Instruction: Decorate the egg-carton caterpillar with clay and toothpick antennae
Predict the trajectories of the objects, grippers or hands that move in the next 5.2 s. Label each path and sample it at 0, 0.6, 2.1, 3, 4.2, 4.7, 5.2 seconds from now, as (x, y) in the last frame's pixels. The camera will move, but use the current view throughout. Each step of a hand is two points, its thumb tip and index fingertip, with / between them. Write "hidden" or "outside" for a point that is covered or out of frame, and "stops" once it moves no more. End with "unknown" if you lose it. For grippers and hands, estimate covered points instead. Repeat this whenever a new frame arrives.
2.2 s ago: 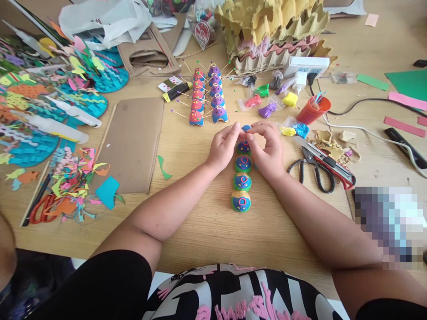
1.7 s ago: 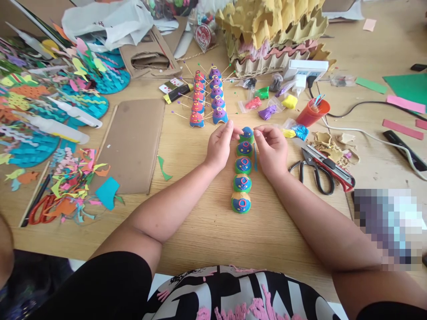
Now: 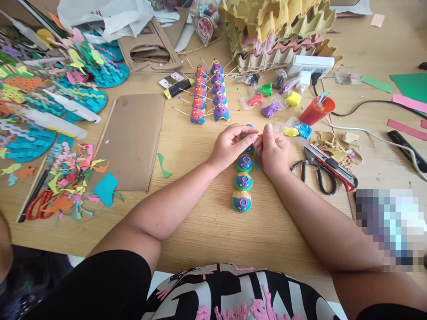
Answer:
small piece of red clay: (259, 134) (255, 134) (256, 127) (259, 124) (258, 134) (253, 132) (248, 130)
left hand: (259, 135)/(257, 133) (251, 127)/(250, 131) (244, 120)/(246, 130) (243, 119)/(243, 125) (262, 137)/(256, 133) (250, 128)/(247, 132) (244, 121)/(246, 129)
right hand: (268, 123)/(254, 146) (267, 125)/(255, 126) (259, 125)/(256, 125) (259, 124)/(258, 126) (262, 126)/(255, 148) (258, 131)/(251, 129) (253, 131)/(251, 133)

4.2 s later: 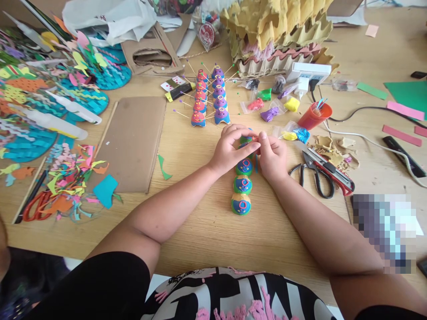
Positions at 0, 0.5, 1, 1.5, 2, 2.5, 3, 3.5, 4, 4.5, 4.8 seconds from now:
small piece of red clay: (258, 138) (252, 136) (248, 134) (253, 134) stops
left hand: (261, 141)/(256, 137) (250, 132)/(246, 136) (244, 126)/(246, 133) (253, 135)/(253, 133) (250, 132)/(248, 137) (250, 133)/(253, 131) (251, 134)/(251, 134) (249, 130)/(248, 137) (250, 130)/(248, 134) (250, 130)/(248, 131) (248, 129)/(245, 135)
right hand: (261, 131)/(254, 151) (257, 135)/(251, 133) (252, 136)/(250, 137) (255, 133)/(251, 141) (258, 132)/(250, 146) (254, 134)/(254, 136) (258, 131)/(254, 139) (262, 130)/(252, 146) (259, 130)/(253, 142) (254, 133)/(255, 136) (257, 131)/(253, 143)

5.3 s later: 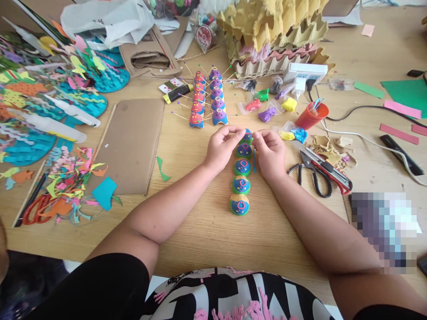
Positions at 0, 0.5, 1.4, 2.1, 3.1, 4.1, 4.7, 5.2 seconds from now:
left hand: (245, 130)/(243, 132) (242, 127)/(243, 127) (252, 140)/(250, 135) (250, 134)/(249, 134) (249, 132)/(248, 131) (245, 128)/(245, 128) stops
right hand: (254, 132)/(253, 139) (255, 132)/(255, 137) (256, 133)/(252, 141) (250, 136)/(252, 131) (254, 132)/(256, 135) (258, 129)/(255, 135) (255, 129)/(254, 135) (252, 130)/(251, 137)

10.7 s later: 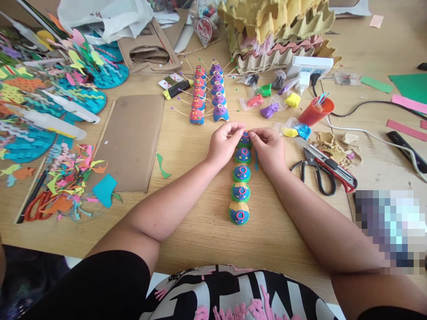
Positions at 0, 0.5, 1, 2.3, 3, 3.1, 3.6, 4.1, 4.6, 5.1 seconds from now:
left hand: (242, 130)/(244, 126) (242, 129)/(246, 128) (243, 129)/(246, 129) (241, 122)/(245, 129) (240, 120)/(243, 127) (240, 120)/(242, 127) (232, 116)/(239, 122) (226, 118)/(234, 118) (229, 119)/(237, 117) (235, 119)/(239, 118)
right hand: (249, 133)/(247, 133) (250, 133)/(247, 133) (250, 133)/(247, 133) (251, 131)/(245, 133) (251, 130)/(244, 132) (251, 130)/(244, 132) (263, 124)/(255, 123) (282, 123)/(260, 120) (280, 125)/(262, 114) (273, 123)/(258, 115)

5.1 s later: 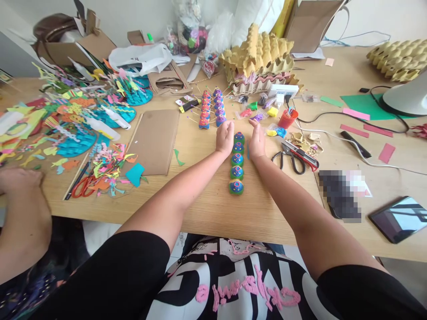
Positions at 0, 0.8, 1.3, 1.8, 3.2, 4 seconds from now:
light blue plastic clay tool: (291, 111) (291, 111) (291, 111) (291, 111) (292, 109) (307, 101)
left hand: (232, 121)/(234, 122) (232, 118)/(229, 137) (233, 123)/(226, 139) (236, 124)/(229, 140) stops
right hand: (257, 124)/(248, 121) (254, 123)/(257, 142) (253, 123)/(254, 143) unknown

